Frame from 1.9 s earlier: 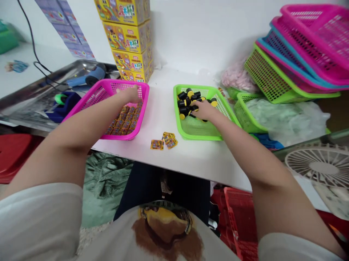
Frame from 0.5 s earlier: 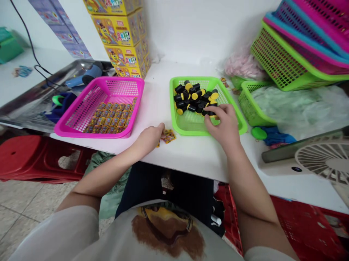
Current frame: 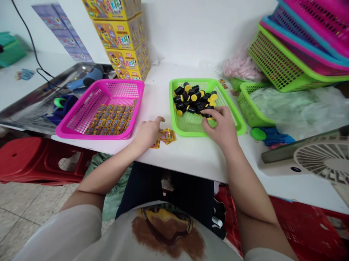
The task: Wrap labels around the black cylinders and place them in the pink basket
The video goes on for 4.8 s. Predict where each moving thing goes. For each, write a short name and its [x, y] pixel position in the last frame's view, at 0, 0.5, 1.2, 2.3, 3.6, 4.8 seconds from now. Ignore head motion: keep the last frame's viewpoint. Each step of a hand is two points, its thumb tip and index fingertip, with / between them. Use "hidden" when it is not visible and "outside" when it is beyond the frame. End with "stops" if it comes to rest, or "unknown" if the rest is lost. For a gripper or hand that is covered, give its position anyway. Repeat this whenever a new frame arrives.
black cylinder with yellow cap: [208, 115] [207, 109] [200, 119] [188, 118] [185, 129] hidden
yellow printed label sleeve: [163, 133] [171, 114] [187, 123] [184, 122] [182, 132] hidden
left hand: [162, 135]/[162, 122] [164, 115]/[167, 102] [178, 123]/[190, 110] unknown
right hand: [204, 119]/[200, 113] [204, 118]/[211, 105] [203, 123]/[200, 113] [183, 135]/[190, 115] [183, 139]/[182, 132] [185, 110]/[182, 104]

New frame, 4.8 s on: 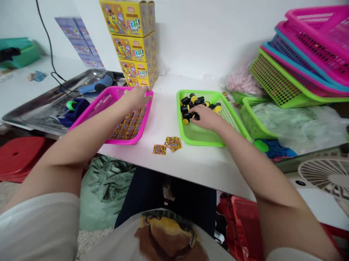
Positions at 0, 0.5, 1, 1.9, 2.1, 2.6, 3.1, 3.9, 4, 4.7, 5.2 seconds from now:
black cylinder with yellow cap: [194, 116] [193, 109] [214, 120] [211, 124] [211, 124] [211, 124] [221, 117] [204, 128] [203, 128] [203, 128] [193, 130]
yellow printed label sleeve: hidden hidden [170, 139] [174, 131] [173, 134] [184, 130] [200, 127] [197, 128] [197, 129] [200, 130] [191, 132]
left hand: [153, 99]/[150, 97] [171, 142]/[173, 136] [167, 139]/[168, 134] [168, 133]/[168, 132] [169, 137]/[170, 136] [178, 132]/[175, 127] [191, 125]/[197, 119] [197, 137]/[200, 116] [198, 138]/[201, 119] [207, 144]/[203, 120] [206, 143]/[198, 118]
right hand: [192, 119]/[188, 113] [191, 113]/[190, 107] [210, 123]/[213, 115] [205, 127]/[206, 120] [205, 127]/[206, 120] [204, 127]/[204, 120] [222, 119]/[219, 114] [200, 138]/[201, 129] [197, 138]/[199, 128] [193, 143]/[205, 128] [189, 146]/[191, 135]

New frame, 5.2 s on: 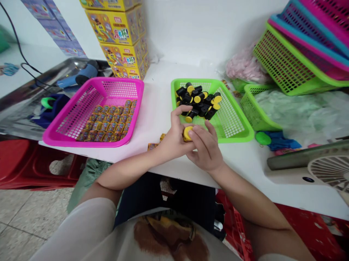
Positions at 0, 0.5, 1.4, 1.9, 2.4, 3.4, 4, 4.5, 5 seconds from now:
black cylinder with yellow cap: [188, 134] [191, 139] [171, 130] [119, 101] [120, 102] stops
yellow printed label sleeve: [185, 136] [187, 141] [167, 132] [120, 101] [120, 102] stops
black cylinder with yellow cap: hidden hidden hidden hidden [188, 116] [219, 113] [211, 122] [202, 129] [198, 127]
yellow printed label sleeve: hidden hidden hidden hidden hidden [187, 104] [195, 124] [192, 129] [192, 131]
left hand: [205, 142]/[195, 112] [206, 151]/[204, 119] [181, 133]/[172, 125] [124, 102]/[121, 101] [145, 103]/[141, 102] [180, 108]/[182, 81] [190, 124]/[197, 105] [196, 141]/[200, 109] [198, 136]/[191, 100]
right hand: [185, 145]/[187, 134] [186, 151]/[192, 140] [186, 142]/[188, 135] [196, 128]/[193, 125] [187, 123]/[186, 120] [212, 113]/[218, 106] [213, 123]/[215, 116] [200, 138]/[200, 123] [202, 142]/[202, 129]

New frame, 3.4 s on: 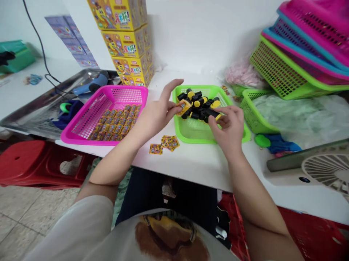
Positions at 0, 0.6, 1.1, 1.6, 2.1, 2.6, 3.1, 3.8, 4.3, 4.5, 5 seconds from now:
black cylinder with yellow cap: [214, 115] [205, 123] [197, 129] [194, 128] [191, 136] [184, 140] [187, 139] [118, 103] [120, 105] [120, 106] [122, 108]
yellow printed label sleeve: [183, 107] [192, 126] [188, 130] [189, 131] [187, 140] [182, 141] [185, 141] [118, 103] [120, 105] [120, 106] [122, 108]
left hand: [179, 111]/[180, 88] [189, 126]/[195, 109] [193, 140]/[196, 112] [196, 137]/[188, 104] [201, 148]/[199, 116] [198, 152]/[200, 116] [200, 146]/[196, 120] [123, 103]/[120, 102] [132, 98]/[128, 96] [154, 114]/[154, 113] [172, 143]/[172, 138]
right hand: [209, 116]/[214, 110] [207, 124]/[210, 118] [197, 137]/[197, 124] [198, 141]/[199, 129] [184, 146]/[190, 131] [180, 153]/[182, 141] [185, 145]/[182, 143] [195, 129]/[193, 125] [191, 120]/[188, 116] [187, 119]/[182, 115] [188, 115]/[184, 114]

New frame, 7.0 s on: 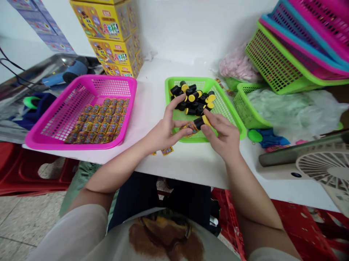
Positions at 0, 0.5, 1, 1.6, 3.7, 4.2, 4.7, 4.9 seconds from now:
black cylinder with yellow cap: [200, 123] [193, 128] [188, 122] [184, 137] hidden [99, 103] stops
yellow printed label sleeve: [188, 129] [186, 130] [184, 125] [182, 141] hidden [99, 103] stops
black cylinder with yellow cap: hidden hidden hidden hidden [198, 109] [200, 105] [215, 110] [215, 112]
yellow printed label sleeve: hidden hidden hidden hidden [163, 136] [166, 138] [165, 128] [181, 105]
left hand: [189, 129]/[186, 97] [191, 135]/[180, 98] [192, 132]/[157, 88] [198, 147]/[192, 117] unknown
right hand: [201, 125]/[197, 110] [192, 134]/[192, 123] [184, 139]/[194, 119] [182, 146]/[177, 138] [197, 116]/[195, 106] [194, 113]/[194, 104] [206, 112]/[209, 104] [207, 113]/[213, 110]

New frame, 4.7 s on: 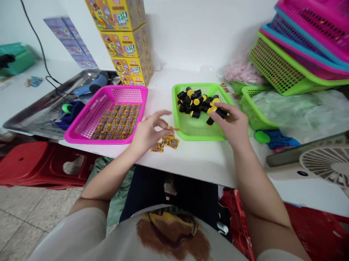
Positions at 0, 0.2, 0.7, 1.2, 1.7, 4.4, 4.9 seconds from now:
black cylinder with yellow cap: [218, 112] [218, 113] [209, 118] [202, 121] [195, 127] hidden hidden
yellow printed label sleeve: [172, 129] [187, 108] [195, 123] [189, 124] [188, 130] hidden hidden
left hand: [174, 132]/[171, 115] [184, 114]/[181, 92] [188, 124]/[193, 112] [194, 135]/[184, 106] [193, 135]/[196, 119] unknown
right hand: [210, 114]/[213, 107] [210, 113]/[216, 111] [218, 116]/[220, 120] [207, 124]/[215, 129] [192, 135]/[201, 137] [206, 115]/[206, 115] [205, 129]/[201, 129]

